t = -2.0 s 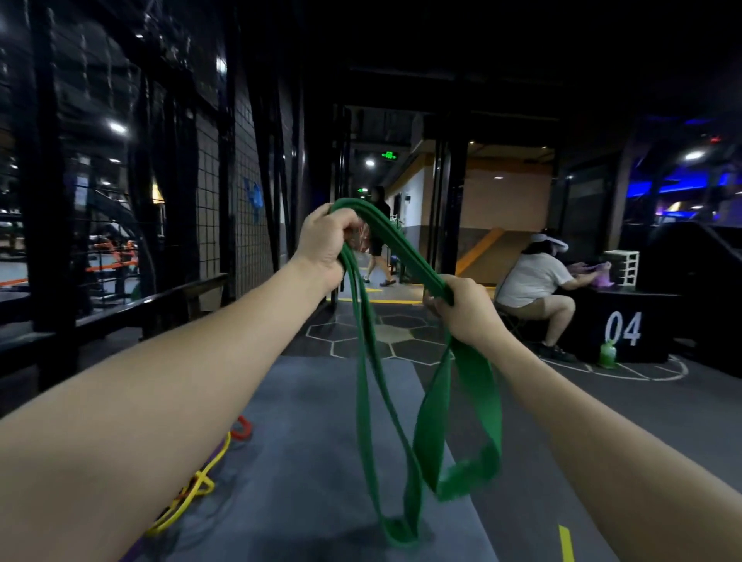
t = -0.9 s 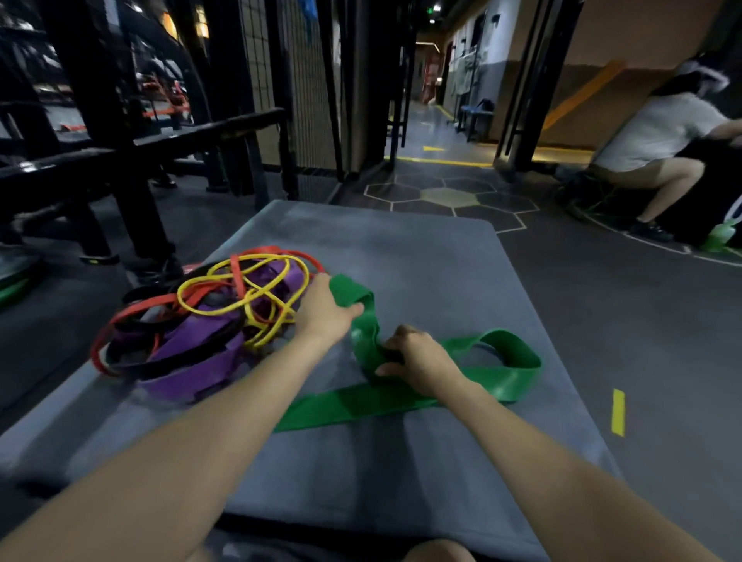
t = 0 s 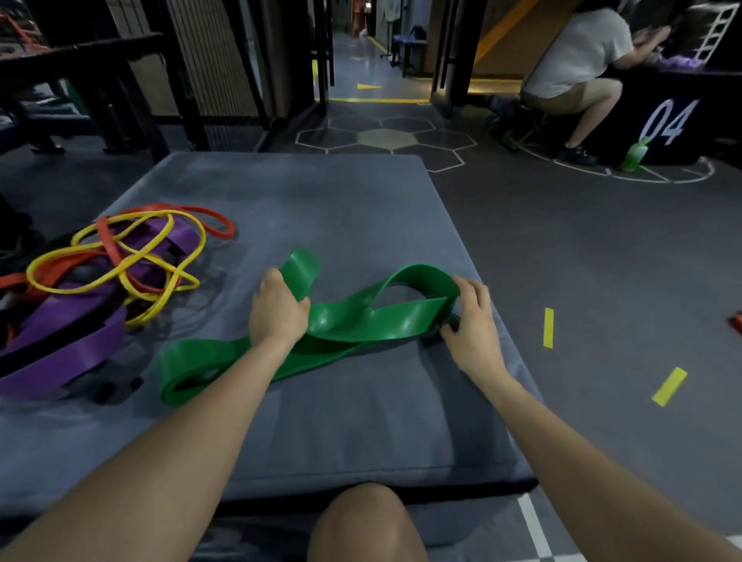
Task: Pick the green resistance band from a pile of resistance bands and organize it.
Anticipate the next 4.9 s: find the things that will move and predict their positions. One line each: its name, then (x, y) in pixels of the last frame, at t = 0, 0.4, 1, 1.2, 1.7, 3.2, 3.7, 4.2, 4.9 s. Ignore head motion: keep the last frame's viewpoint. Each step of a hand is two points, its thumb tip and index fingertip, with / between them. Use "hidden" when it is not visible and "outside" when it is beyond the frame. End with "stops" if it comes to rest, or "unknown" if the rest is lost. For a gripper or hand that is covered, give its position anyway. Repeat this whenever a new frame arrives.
green resistance band: (336, 327) (337, 324) (343, 333) (343, 333) (335, 330) outside outside outside (265, 105)
left hand: (302, 296)/(282, 286) (308, 301)/(286, 283) (311, 304)/(289, 286) (311, 302)/(288, 286) (296, 295)/(275, 285) outside outside outside (318, 43)/outside
right hand: (448, 323)/(452, 277) (447, 303)/(430, 275) (445, 314)/(462, 324) (446, 316)/(469, 331) (444, 324)/(450, 317) outside outside outside outside

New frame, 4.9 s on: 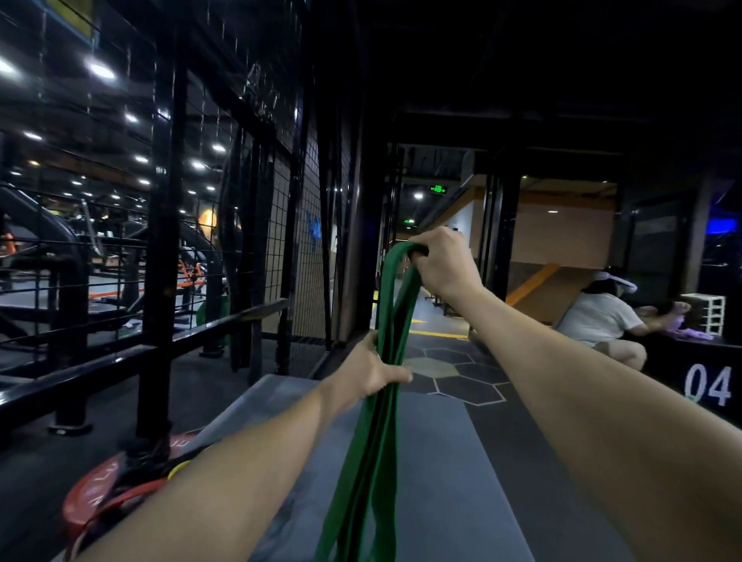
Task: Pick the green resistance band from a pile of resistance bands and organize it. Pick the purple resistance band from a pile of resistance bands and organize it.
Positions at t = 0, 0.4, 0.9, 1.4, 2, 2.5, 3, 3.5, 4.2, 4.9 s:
green resistance band: (380, 411) (411, 404) (389, 373) (403, 473) (399, 476) (390, 480) (384, 481) (389, 482) stops
yellow resistance band: (235, 480) (235, 480) (235, 480) (235, 480) (235, 480) (235, 480) (235, 480) (235, 480) (222, 494) (197, 506)
red resistance band: (220, 460) (220, 460) (220, 460) (220, 460) (220, 460) (220, 460) (220, 460) (220, 460) (181, 481) (177, 475)
black resistance band: (167, 544) (167, 544) (167, 544) (167, 544) (167, 544) (167, 544) (167, 544) (167, 544) (143, 506) (119, 528)
left hand: (410, 382)/(396, 347) (389, 475)/(392, 458) (332, 378)/(331, 370) (385, 478)/(381, 458) (389, 487)/(385, 470) (367, 486)/(371, 456) (303, 480)/(306, 480) (293, 517)/(308, 493) (277, 493)/(276, 459) (266, 482)/(256, 458)
right hand: (419, 249)/(406, 257) (493, 280)/(482, 285) (479, 382)/(480, 374) (512, 492)/(515, 480) (418, 491)/(409, 473) (407, 494)/(401, 485) (412, 503)/(405, 487) (410, 501)/(402, 485) (333, 485)/(331, 476) (335, 486)/(333, 476)

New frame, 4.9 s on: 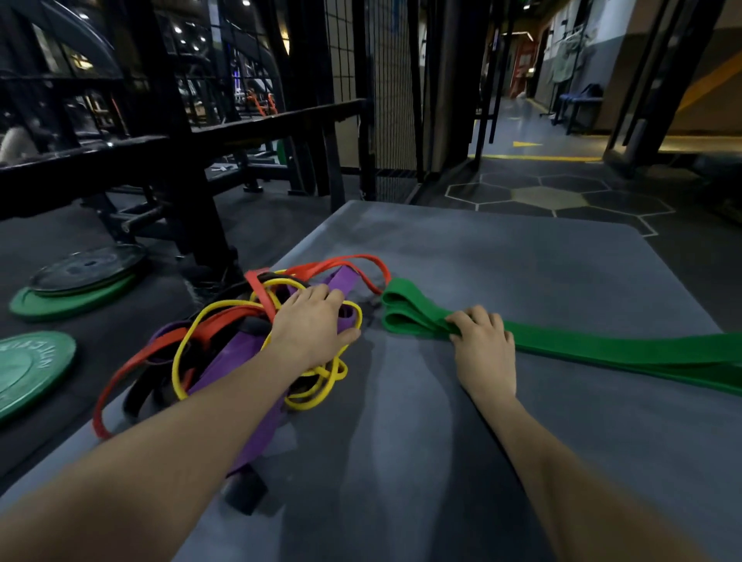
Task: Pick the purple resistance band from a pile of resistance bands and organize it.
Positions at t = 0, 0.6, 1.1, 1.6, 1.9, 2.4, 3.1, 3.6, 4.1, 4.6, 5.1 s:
purple resistance band: (241, 365) (232, 429) (197, 429) (185, 452) (179, 450) (171, 512) (140, 507) (236, 444) (246, 436) outside (213, 557)
yellow resistance band: (272, 348) (300, 338) (279, 324) (265, 336) (258, 336) (261, 347) (245, 386) (323, 351) (315, 352) (168, 339) (229, 430)
red resistance band: (243, 311) (211, 311) (211, 324) (212, 325) (207, 323) (191, 356) (216, 334) (248, 321) (244, 325) (184, 354) (237, 402)
black resistance band: (174, 371) (159, 419) (173, 420) (157, 445) (129, 459) (19, 494) (72, 530) (141, 474) (180, 447) hidden outside
left hand: (359, 325)/(342, 295) (297, 321)/(290, 302) (207, 382)/(189, 350) (189, 386)/(182, 384) (197, 379)/(195, 383) (241, 419)/(273, 409) (203, 385)/(205, 366) (297, 333)/(274, 296) (301, 327)/(282, 335) (164, 236)/(164, 246) (189, 350)/(190, 351)
right hand: (457, 334)/(452, 322) (425, 328)/(425, 301) (276, 368)/(301, 338) (278, 387)/(289, 356) (286, 376)/(278, 342) (252, 381)/(252, 427) (312, 366)/(279, 350) (368, 314)/(385, 321) (359, 316)/(349, 325) (317, 317)/(300, 298) (317, 389)/(341, 349)

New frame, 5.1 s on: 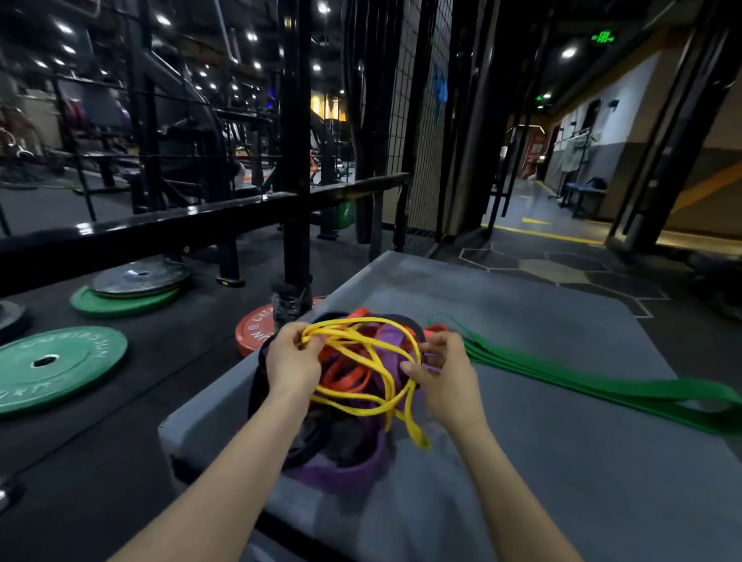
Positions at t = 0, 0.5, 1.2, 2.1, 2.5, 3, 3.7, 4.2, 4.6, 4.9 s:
purple resistance band: (365, 429) (346, 453) (386, 351) (413, 235) (414, 260) (390, 259) (409, 335) (438, 386) (485, 406) (505, 435)
yellow resistance band: (369, 369) (325, 381) (346, 388) (338, 398) (329, 379) (307, 489) stops
red resistance band: (345, 369) (331, 353) (347, 341) (341, 356) (338, 332) (309, 271) (321, 352) (340, 387) stops
black resistance band: (325, 429) (313, 439) (314, 435) (374, 382) (411, 354) (345, 309) (354, 349) (373, 397) (418, 456) (428, 460)
left hand: (318, 331)/(320, 331) (354, 343)/(340, 358) (332, 325)/(325, 337) (381, 344)/(374, 320) (370, 278)/(371, 276) (383, 157)/(385, 150) (372, 247)/(376, 247) (339, 294)/(337, 281) (442, 409)/(437, 405) (415, 439)/(403, 443)
right hand: (402, 364)/(421, 341) (338, 385)/(338, 381) (392, 322)/(396, 331) (440, 140)/(433, 143) (456, 192)/(453, 195) (384, 208)/(393, 208) (423, 200)/(441, 233) (463, 248)/(478, 278) (528, 264)/(536, 296) (539, 320)/(567, 351)

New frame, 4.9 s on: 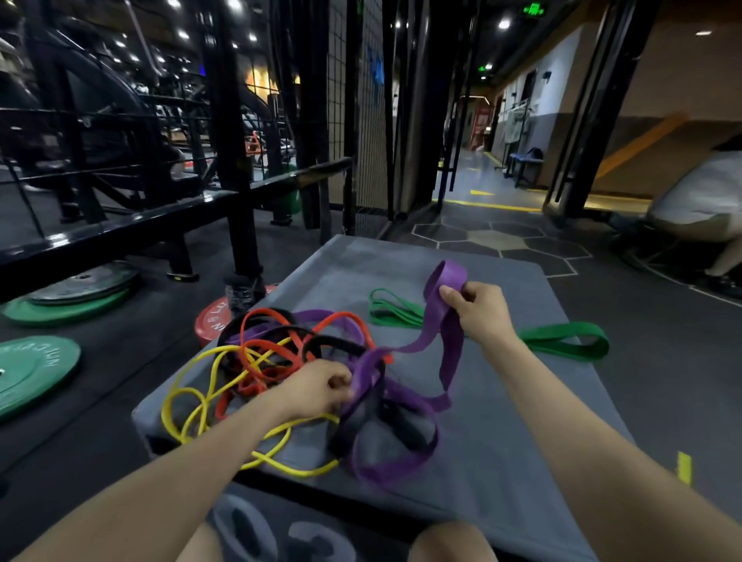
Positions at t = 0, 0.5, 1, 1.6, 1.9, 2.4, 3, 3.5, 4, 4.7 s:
purple resistance band: (417, 377) (393, 367) (409, 372) (423, 348) (455, 338) (438, 345) (452, 365) (466, 393) stops
black resistance band: (365, 406) (356, 361) (381, 359) (382, 350) (429, 347) (418, 395) (418, 395) (418, 395) (499, 354) (492, 340)
left hand: (352, 390)/(343, 395) (356, 279)/(354, 282) (411, 276)/(407, 280) (418, 318)/(411, 283) (416, 284)/(413, 277) (403, 278)/(403, 280) (427, 305)/(434, 311) (443, 380)/(440, 355) (445, 375)/(450, 367) (460, 368)/(435, 358)
right hand: (439, 288)/(458, 309) (424, 320)/(446, 346) (404, 312)/(416, 314) (431, 263)/(453, 267) (448, 208)/(469, 218) (470, 247)/(476, 264) (457, 328)/(455, 326) (512, 351)/(514, 377) (517, 358)/(513, 381) (490, 347)/(486, 371)

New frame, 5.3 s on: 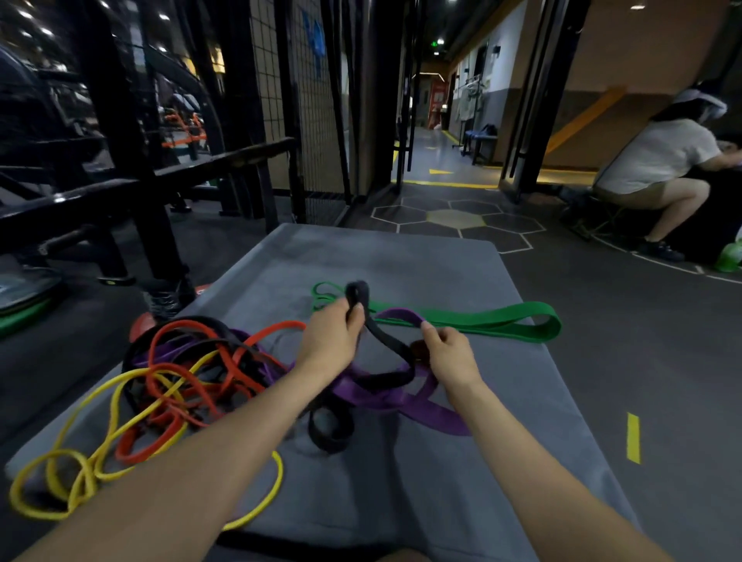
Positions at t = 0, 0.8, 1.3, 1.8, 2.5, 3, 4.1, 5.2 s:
purple resistance band: (394, 394) (364, 394) (363, 411) (395, 398) (366, 395) (386, 400) (388, 382) (358, 384)
yellow resistance band: (116, 440) (116, 440) (116, 440) (116, 440) (116, 440) (116, 440) (116, 440) (129, 487)
red resistance band: (197, 380) (197, 380) (197, 380) (197, 380) (180, 384) (193, 387) (210, 374) (178, 398)
black resistance band: (377, 353) (165, 397) (172, 385) (199, 373) (195, 380) (193, 375) (183, 363) (193, 367)
left hand: (358, 301)/(349, 319) (77, 348)/(78, 373) (268, 364)/(270, 350) (291, 372)/(285, 373) (246, 366)/(250, 332) (310, 408)/(296, 388) (295, 372)/(298, 352) (133, 353)/(116, 373)
right hand: (421, 322)/(416, 345) (414, 357)/(420, 364) (358, 381)/(366, 367) (328, 422)/(337, 391) (368, 390)/(350, 365) (333, 440)/(354, 377) (343, 395)/(340, 364) (263, 361)/(278, 375)

